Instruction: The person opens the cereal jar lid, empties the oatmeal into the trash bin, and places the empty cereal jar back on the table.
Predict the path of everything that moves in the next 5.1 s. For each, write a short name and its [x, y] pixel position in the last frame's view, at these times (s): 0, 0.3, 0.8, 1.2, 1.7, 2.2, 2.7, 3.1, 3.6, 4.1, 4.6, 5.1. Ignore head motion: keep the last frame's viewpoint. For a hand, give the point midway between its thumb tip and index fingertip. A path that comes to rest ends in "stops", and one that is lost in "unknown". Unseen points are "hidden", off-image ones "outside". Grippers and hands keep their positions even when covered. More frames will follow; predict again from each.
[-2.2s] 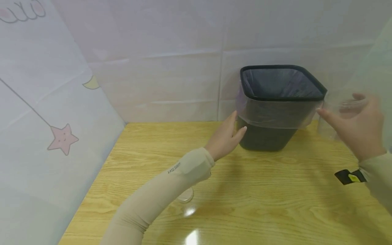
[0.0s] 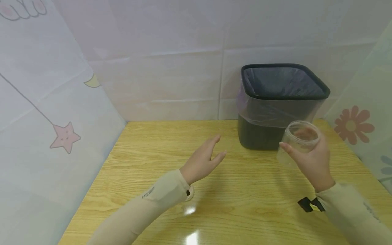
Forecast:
clear plastic cereal jar: [298, 144] [294, 146] [285, 151] [278, 156] [272, 162] [264, 168] [255, 173] [251, 176] [250, 177] stops
left hand: [227, 144] [225, 147] [219, 152] [216, 154] [212, 157] [211, 158] [209, 160] [207, 160] stops
right hand: [295, 136] [291, 139] [284, 145] [277, 151] [271, 157] [262, 164] [255, 168] [252, 172] [251, 174] [249, 174] stops

